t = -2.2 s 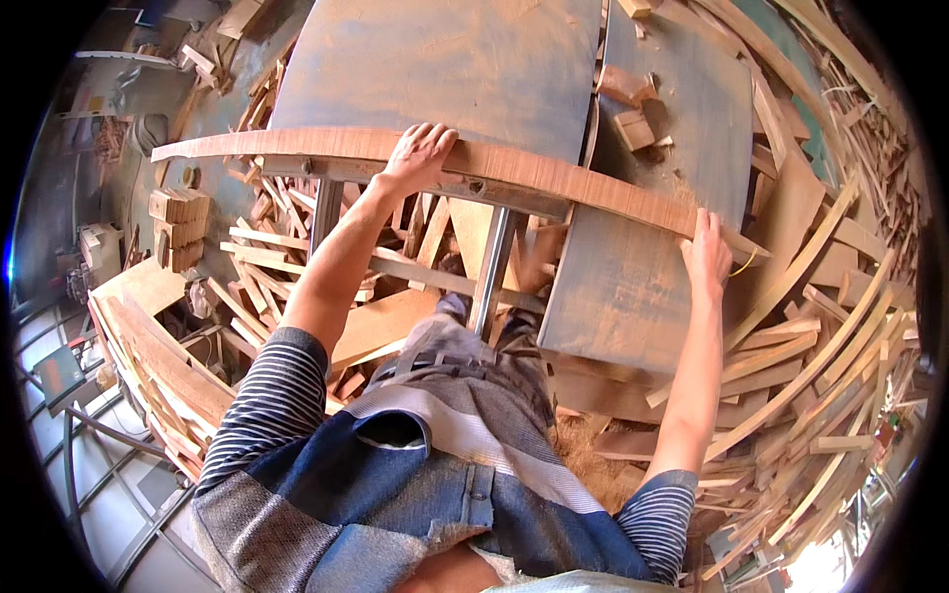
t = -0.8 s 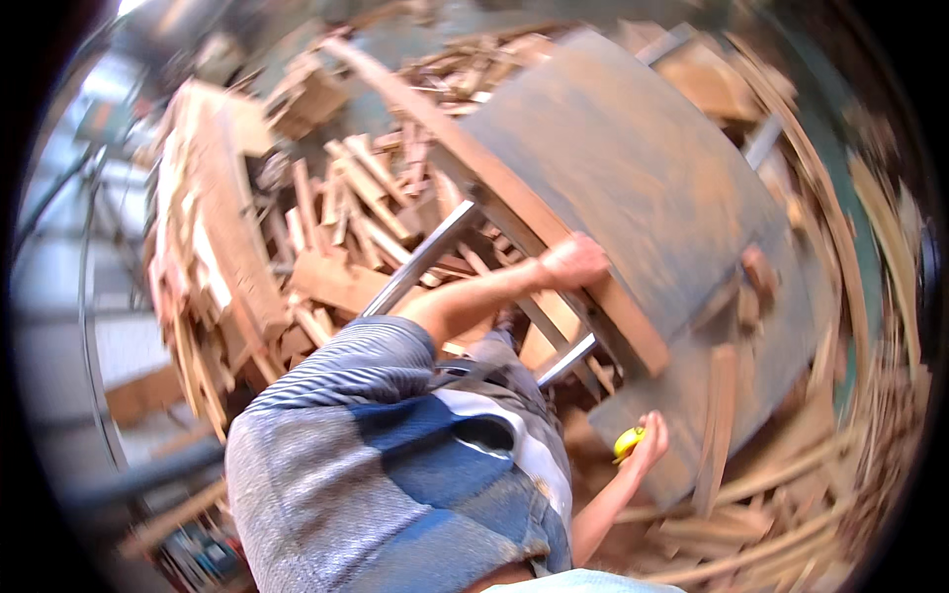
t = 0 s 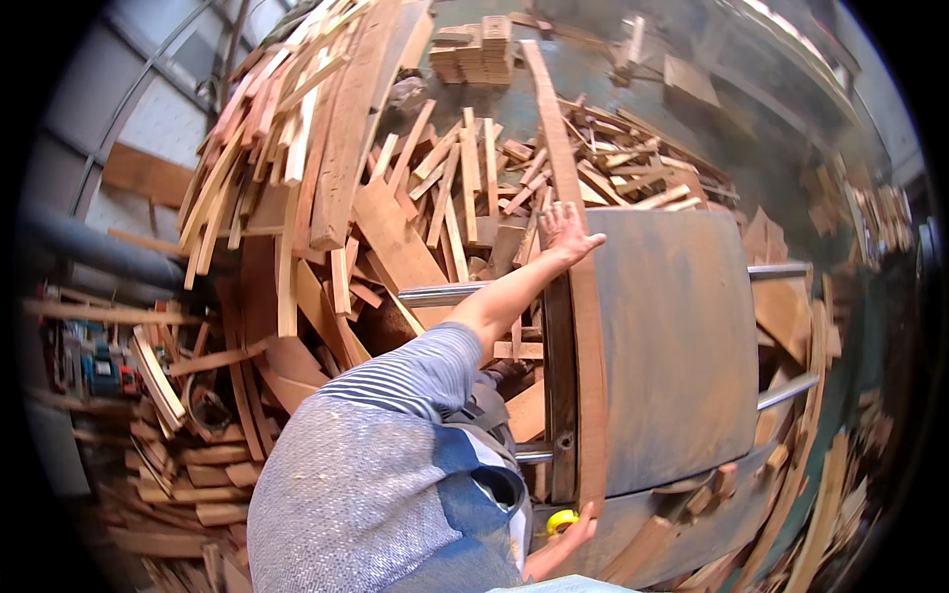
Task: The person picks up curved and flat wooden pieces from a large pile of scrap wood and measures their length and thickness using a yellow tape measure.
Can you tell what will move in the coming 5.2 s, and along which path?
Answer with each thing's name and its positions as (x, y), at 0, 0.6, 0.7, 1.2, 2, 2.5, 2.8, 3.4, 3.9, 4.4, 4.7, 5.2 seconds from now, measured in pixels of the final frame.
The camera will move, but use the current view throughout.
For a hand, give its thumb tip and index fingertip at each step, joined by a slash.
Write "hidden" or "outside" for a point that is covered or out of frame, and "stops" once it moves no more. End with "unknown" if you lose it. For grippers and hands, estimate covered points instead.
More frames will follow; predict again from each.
long wooden beam: (581, 274) (578, 259) (567, 246) (450, 224) (328, 136) (345, 108) (421, 131) stops
short wooden beam piece: (641, 549) (641, 549) (641, 549) (641, 549) (641, 549) (641, 549) (641, 549) (619, 573) (594, 567) (597, 492) (577, 449) (560, 403)
yellow tape measure: (562, 522) (567, 551) (569, 556) (553, 514) (466, 418) (521, 447) (533, 495) (562, 589) (542, 582) (551, 534) hidden hidden
left hand: (604, 239)/(565, 201) (590, 213)/(564, 187) (580, 199)/(550, 173) (457, 141)/(430, 128) (378, 268)/(346, 244) (361, 188)/(346, 168) (529, 364)/(541, 348) (540, 395)/(550, 388) (556, 407)/(577, 399) (553, 406)/(565, 404) (540, 437)/(552, 436) (538, 431)/(553, 431)
right hand: (593, 502)/(585, 505) (592, 531)/(601, 526) (593, 534)/(600, 525) (567, 480)/(567, 479) (437, 379)/(452, 356) (523, 405)/(526, 395) (561, 476)/(561, 465) (585, 583)/outside (567, 571)/(578, 584) (575, 514)/(603, 519) (557, 486)/(588, 483) (534, 462)/(565, 455)

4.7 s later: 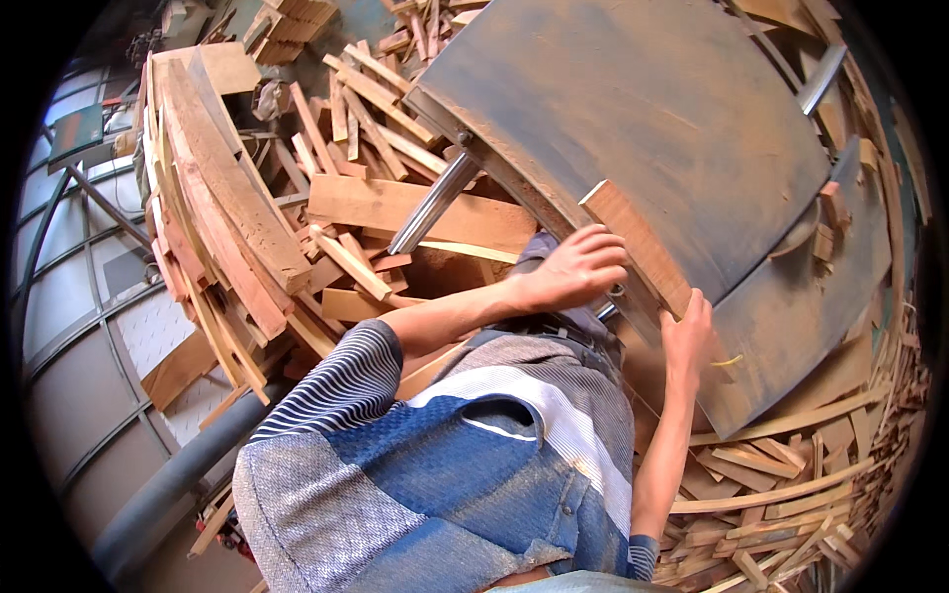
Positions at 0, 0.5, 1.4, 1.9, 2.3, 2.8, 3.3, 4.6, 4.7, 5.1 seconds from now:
short wooden beam piece: (657, 267) (595, 228) (621, 239) (650, 269) (695, 248) (741, 179) (754, 153) (732, 267) (791, 320) (787, 534)
yellow tape measure: hidden hidden hidden (627, 385) hidden hidden hidden (646, 395) (646, 387) (663, 422)
gray sliding saw table: (630, 133) (630, 133) (630, 133) (630, 133) (673, 108) (725, 64) (745, 53) (715, 150) stops
left hand: (607, 282)/(618, 275) (607, 272)/(621, 261) (588, 269)/(611, 245) (591, 276)/(615, 247) (633, 234)/(653, 200) (691, 168)/(712, 131) (714, 147)/(731, 112) (670, 239)/(684, 194) (712, 268)/(711, 217) (724, 462)/(752, 403)
right hand: (669, 312)/(697, 290) (628, 305)/(652, 277) (613, 292)/(637, 267) (640, 353)/(659, 348) (617, 392)/(616, 395) (588, 393)/(580, 394) (591, 399)/(589, 400) (670, 370)/(673, 356) (670, 362)/(676, 343) (689, 407)/(711, 384)

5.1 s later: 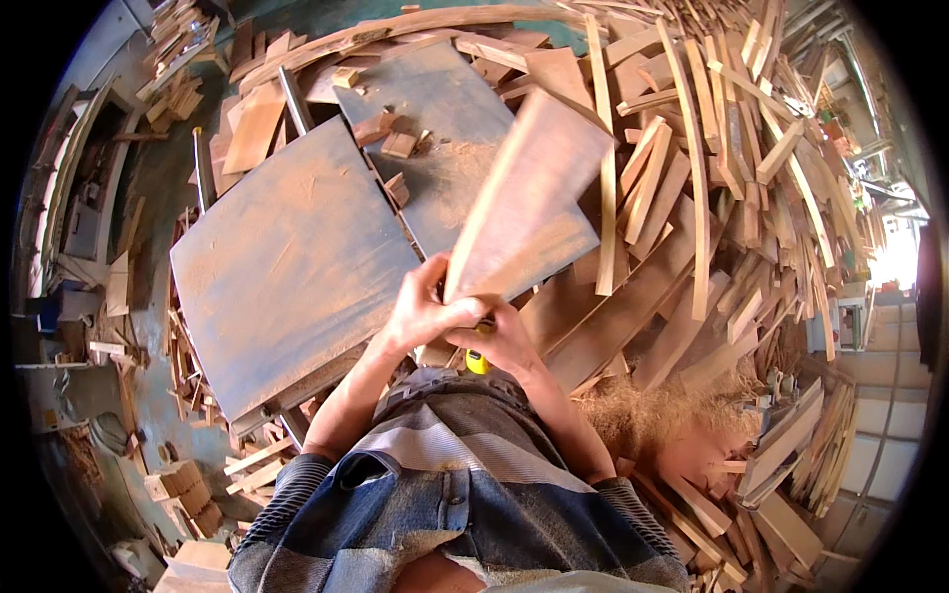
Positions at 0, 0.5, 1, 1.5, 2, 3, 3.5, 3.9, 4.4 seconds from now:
short wooden beam piece: (512, 215) (680, 172) (708, 168) stops
yellow tape measure: (477, 357) (673, 234) (578, 395) (541, 436) (536, 380) (588, 346) (615, 328) (701, 223) (714, 190)
long wide wooden plank: hidden (758, 120) (758, 120) (758, 120) (758, 120) (758, 120) (758, 120) (758, 120) (760, 79)
left hand: (482, 306)/(466, 260) (496, 359)/(492, 337) (489, 364)/(484, 356) (505, 373)/(496, 360) (508, 372)/(500, 356) (495, 359)/(483, 346) (538, 332)/(542, 299) (545, 281)/(554, 254) (540, 284)/(548, 266)
right hand: (450, 337)/(457, 302) (670, 195)/(684, 209) (575, 388)/(579, 386) (542, 399)/(545, 407) (537, 357)/(539, 361) (533, 382)/(533, 382) (624, 301)/(621, 304) (720, 204)/(713, 207) (729, 174)/(717, 172)

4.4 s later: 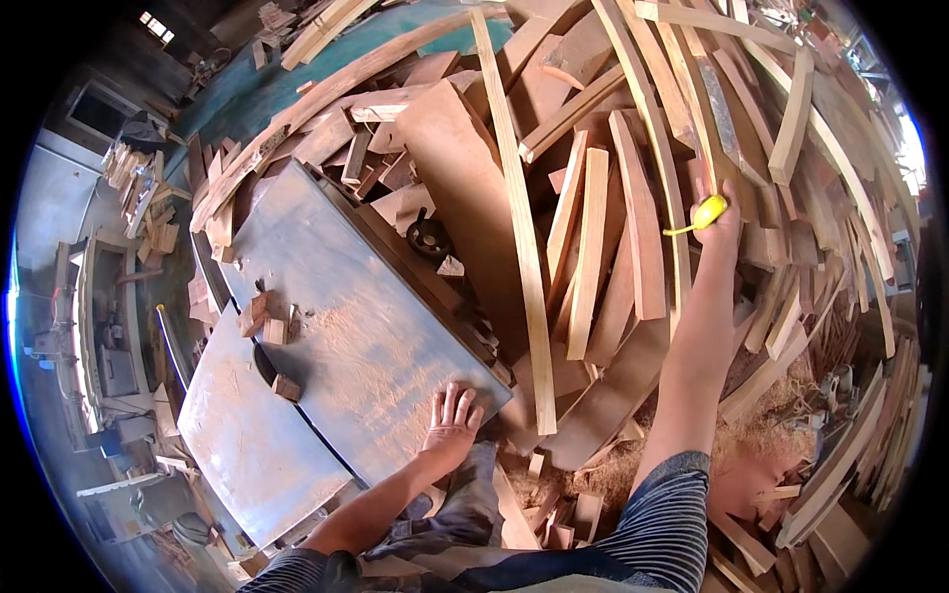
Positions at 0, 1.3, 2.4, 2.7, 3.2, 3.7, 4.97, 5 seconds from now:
short wooden beam piece: (639, 215) (639, 215) (639, 215) (612, 303) (611, 338) (770, 169) hidden hidden
yellow tape measure: (709, 212) (645, 347) (568, 538) (564, 511) (552, 512) (733, 413) (558, 559) (558, 561)
long wide wooden plank: (700, 104) (651, 249) (478, 460) (466, 449) (480, 433) (480, 429) (467, 509) (472, 509)
short wide wooden board: (663, 74) (592, 257) (637, 203) stops
left hand: (466, 433)/(476, 407) (465, 425)/(478, 396) (451, 487)/(455, 474) (419, 495)/(426, 484) (417, 487)/(422, 476) (418, 489)/(428, 480) (527, 499)/(512, 470) (532, 494)/(515, 466)
right hand: (728, 180)/(709, 181) (671, 317)/(662, 323) (589, 508)/(601, 497) (541, 472)/(586, 463) (542, 483)/(556, 468) (781, 364)/(756, 361) (539, 532)/(565, 528) (538, 533)/(565, 529)

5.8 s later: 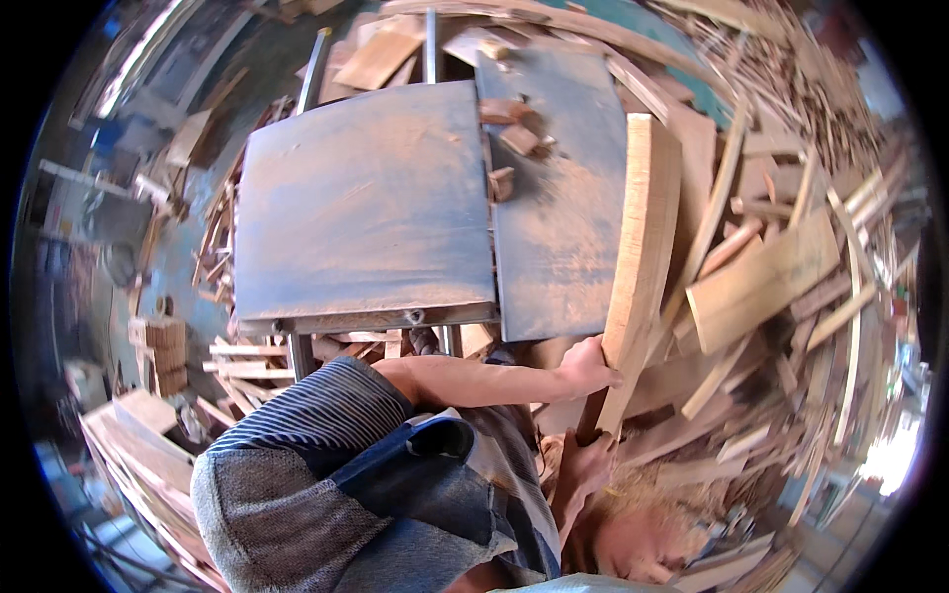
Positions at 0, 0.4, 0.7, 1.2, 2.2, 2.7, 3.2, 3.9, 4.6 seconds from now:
yellow tape measure: (613, 474) (615, 474) (612, 421) (619, 352) (517, 350) (415, 350) (385, 371) (394, 369) (403, 372)
long wide wooden plank: (638, 274) (498, 245) (446, 259) (442, 249) (436, 282) stops
left hand: (616, 380)/(612, 352) (474, 300)/(479, 282) (411, 288)/(418, 278) (426, 319)/(409, 299) (449, 337)/(455, 325) (422, 345)/(423, 332) (380, 349)/(380, 341) (383, 348)/(396, 351) (396, 344)/(410, 348)
right hand: (571, 433)/(600, 438) (626, 430)/(629, 438) (634, 377)/(611, 377) (621, 307)/(620, 315) (499, 300)/(492, 303) (427, 338)/(430, 337) (391, 256)/(390, 251) (386, 236)/(387, 229) (373, 282)/(371, 269)

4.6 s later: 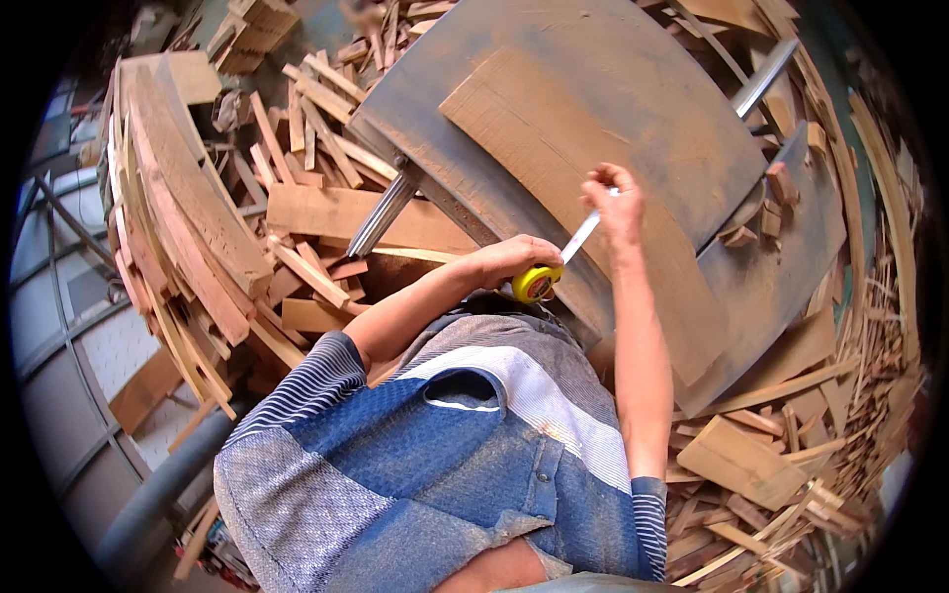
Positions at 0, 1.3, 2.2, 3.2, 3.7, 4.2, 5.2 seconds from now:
yellow tape measure: (535, 282) (589, 403) (587, 387) (622, 424) (622, 417) (609, 413) (638, 415)
long wide wooden plank: (593, 200) (597, 207) (579, 229) (554, 244) (559, 243) (561, 238) (578, 242)
left hand: (560, 258)/(561, 269) (607, 204)/(638, 161) (581, 230)/(602, 193) (529, 278)/(551, 262) (582, 224)/(590, 183) (605, 344)/(614, 336) (434, 85)/(424, 94)
right hand: (587, 181)/(594, 167) (614, 392)/(605, 378) (609, 377)/(606, 368) (649, 417)/(639, 417) (650, 409)/(644, 406) (642, 391)/(636, 375) (647, 385)/(646, 390)

